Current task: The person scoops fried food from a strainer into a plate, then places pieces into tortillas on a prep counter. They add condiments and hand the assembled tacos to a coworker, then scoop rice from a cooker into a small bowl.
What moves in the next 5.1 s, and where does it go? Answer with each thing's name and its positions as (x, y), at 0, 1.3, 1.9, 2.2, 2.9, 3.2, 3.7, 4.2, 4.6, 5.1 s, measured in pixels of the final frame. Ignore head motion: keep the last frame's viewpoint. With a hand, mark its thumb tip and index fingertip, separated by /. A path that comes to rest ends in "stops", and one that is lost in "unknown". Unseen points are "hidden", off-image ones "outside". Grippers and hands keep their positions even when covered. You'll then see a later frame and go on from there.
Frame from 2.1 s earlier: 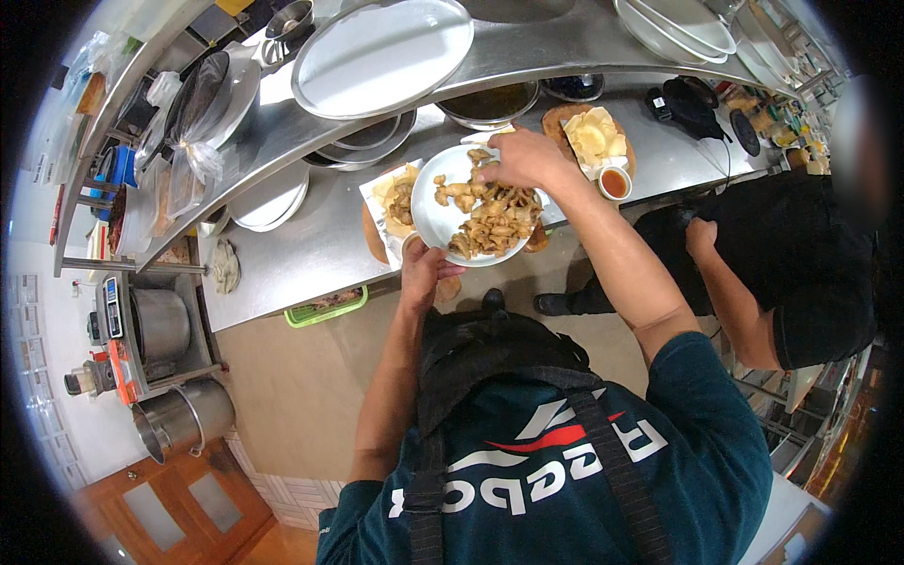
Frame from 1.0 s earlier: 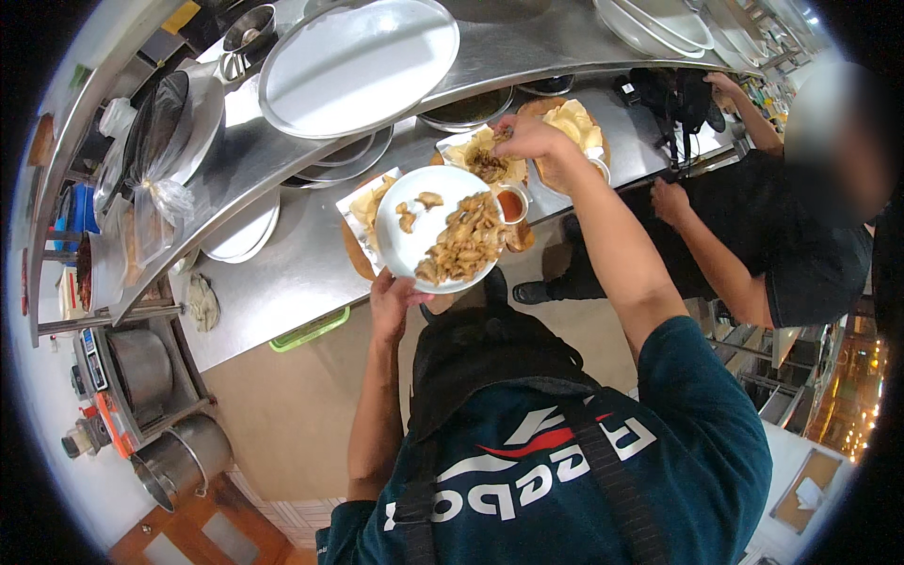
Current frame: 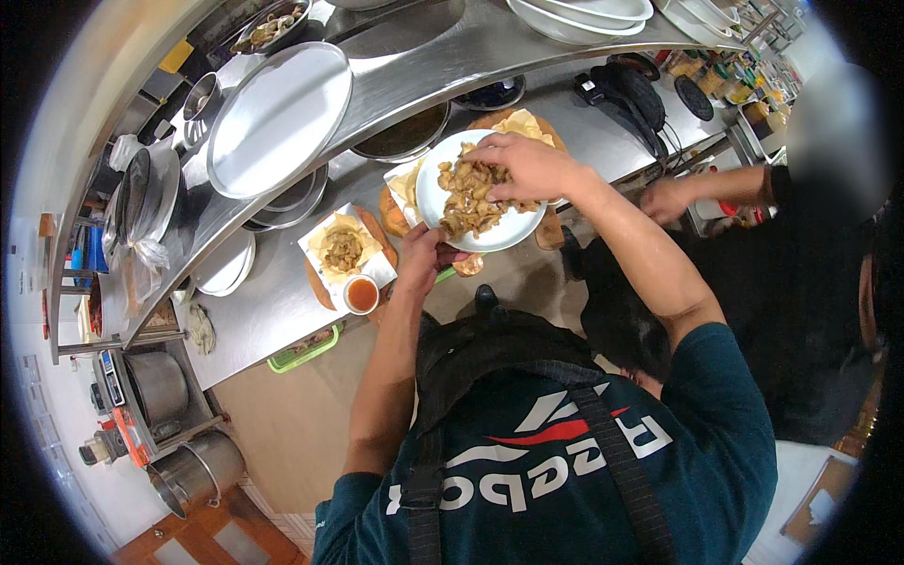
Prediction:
round white plate: (480, 191) (481, 180) (474, 174) (473, 172) (465, 183) (467, 187) (495, 179) (497, 182) (500, 187) (483, 217)
handful of fried food pieces: hidden (492, 180) (492, 149) (483, 158) (508, 144) (511, 145) hidden hidden hidden (512, 142)
left hand: (443, 231)/(451, 223) (476, 226)/(473, 213) (487, 215)/(478, 209) (490, 213)/(478, 209) (482, 225)/(466, 222) (484, 231)/(470, 226) (505, 226)/(493, 217) (506, 229)/(496, 221) (506, 238)/(495, 229) (498, 268)/(486, 258)
right hand: (497, 197)/(469, 157) (515, 194)/(487, 163) (515, 161)/(476, 129) (507, 173)/(471, 153) (523, 143)/(499, 138) (512, 142)/(490, 132) (500, 189)/(472, 174) (491, 128)/(484, 135) (493, 126)/(489, 131) (521, 121)/(507, 115)

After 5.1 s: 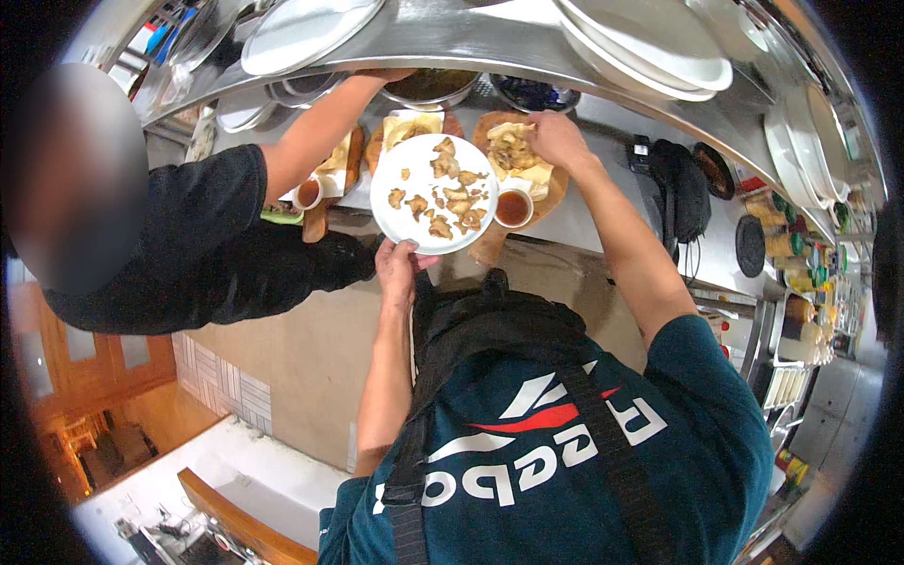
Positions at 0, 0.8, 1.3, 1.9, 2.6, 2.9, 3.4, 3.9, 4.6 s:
round white plate: (434, 194) (445, 221) (409, 240) (385, 213) (329, 228) (327, 229) (349, 216) (354, 220) (364, 235)
left hand: (412, 243)/(415, 230) (421, 270)/(426, 256) (389, 292)/(394, 277) (376, 264)/(378, 251) (333, 275)/(332, 263) (335, 271)/(335, 259) (360, 255)/(361, 240) (360, 258)/(362, 242) (371, 277)/(371, 265)
right hand: (535, 133)/(529, 122) (429, 223)/(417, 208) (413, 123)/(423, 124) (416, 240)/(405, 217) (354, 240)/(339, 234) (342, 230)/(329, 216) (355, 159)/(343, 174) (352, 179)/(359, 164) (353, 117)/(352, 108)

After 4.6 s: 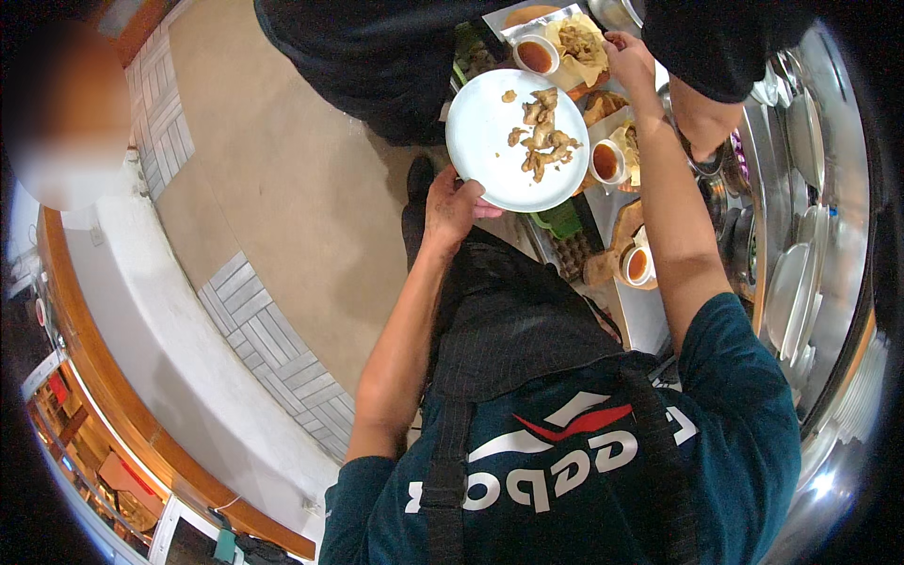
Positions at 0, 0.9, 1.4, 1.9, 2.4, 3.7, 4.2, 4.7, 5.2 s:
round white plate: (517, 140) (528, 139) (525, 157) (553, 206) (574, 206) (540, 213) (535, 213) (553, 214) (546, 190)
left hand: (479, 183)/(481, 166) (484, 188)/(491, 171) (474, 203)/(478, 184) (502, 242)/(504, 225) (524, 236)/(527, 221) (486, 249)/(491, 232) (481, 250)/(488, 230) (496, 241)/(505, 224) (494, 233)/(498, 213)
right hand: (602, 42)/(604, 35) (584, 164)/(584, 147) (651, 192)/(649, 184) (584, 245)/(599, 228) (590, 253)/(606, 229) (652, 153)/(655, 143) (653, 126)/(654, 119) (560, 204)/(572, 173) (630, 235)/(627, 216)

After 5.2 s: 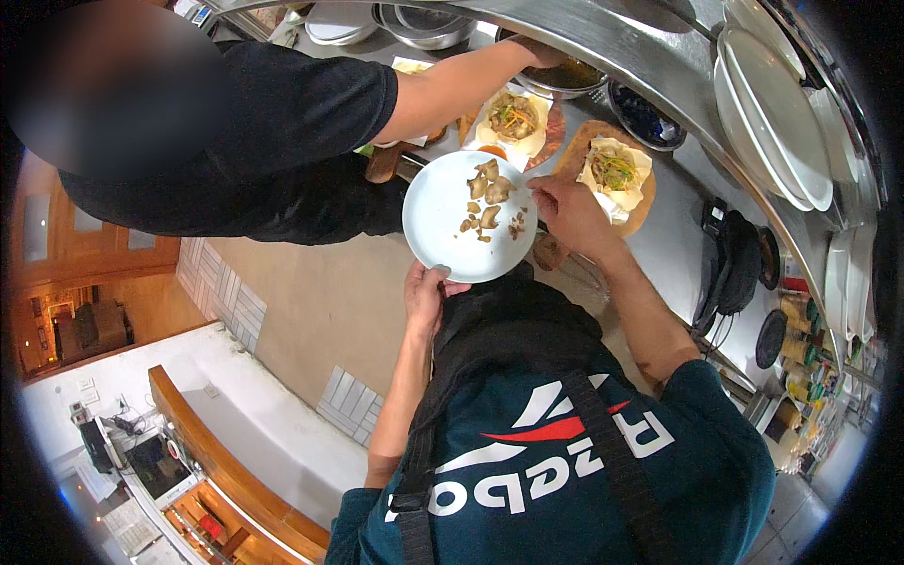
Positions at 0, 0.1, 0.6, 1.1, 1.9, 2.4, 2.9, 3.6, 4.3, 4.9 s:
round white plate: (469, 216) (468, 217) (462, 223) (448, 209) (446, 201) (429, 194) (397, 174) (388, 159) (388, 153) (384, 183)
left hand: (444, 269)/(448, 253) (445, 270)/(447, 254) (441, 275)/(442, 260) (428, 261)/(430, 245) (425, 251)/(427, 238) (414, 246)/(415, 233) (384, 225)/(385, 213) (366, 208)/(373, 195) (359, 198)/(368, 186) (355, 230)/(362, 217)
right hand: (534, 208)/(527, 195) (525, 216)/(518, 200) (460, 244)/(459, 233) (455, 252)/(448, 244) (489, 157)/(488, 152) (458, 224)/(454, 215) (428, 203)/(426, 198) (430, 87)/(430, 82) (432, 87)/(436, 83) (412, 143)/(417, 136)

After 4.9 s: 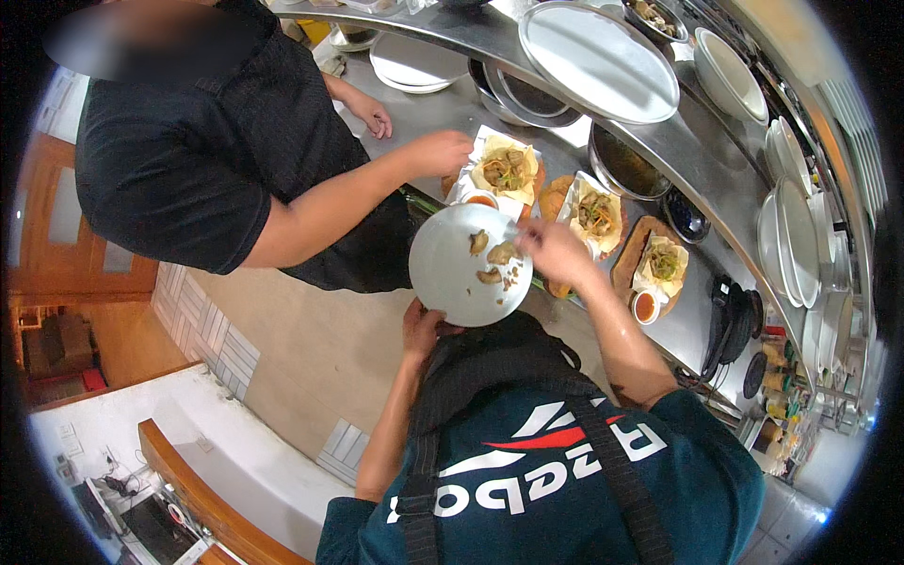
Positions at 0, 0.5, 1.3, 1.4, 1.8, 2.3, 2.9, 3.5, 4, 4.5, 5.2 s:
round white plate: (470, 264) (450, 359) (255, 361) (233, 347) (199, 249) (181, 130) (255, 10) outside outside outside outside
left hand: (440, 312)/(441, 296) (415, 399)/(418, 386) (275, 382)/(280, 375) (260, 369)/(265, 362) (215, 286)/(222, 281) (189, 172)/(195, 169) (246, 43)/(252, 43) outside outside outside outside
right hand: (524, 237)/(522, 227) (479, 336)/(476, 323) (312, 343)/(312, 333) (292, 330)/(292, 317) (242, 266)/(236, 242) (212, 147)/(212, 142) (268, 31)/(272, 31) outside outside outside outside

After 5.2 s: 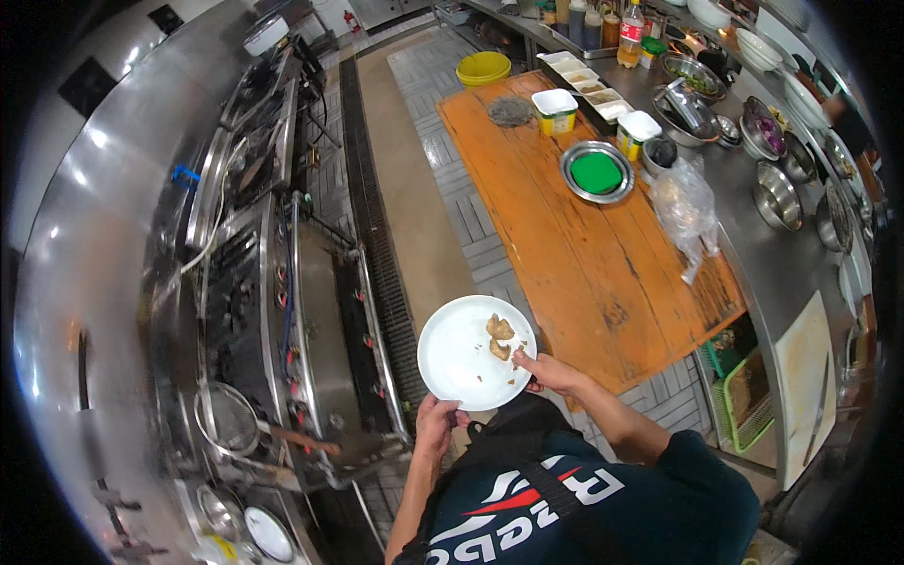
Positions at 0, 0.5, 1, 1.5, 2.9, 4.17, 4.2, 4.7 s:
round white plate: (476, 353) (420, 181) (495, 97) (495, 77) hidden hidden hidden hidden
left hand: (453, 399)/(455, 388) (357, 271)/(363, 273) (338, 168)/(343, 173) (331, 162)/(336, 170) (510, 523)/(515, 524) outside unknown
right hand: (514, 351)/(513, 379) (457, 210)/(450, 227) (521, 117)/(508, 124) (428, 102)/(421, 114) (422, 413)/(422, 403) outside outside unknown

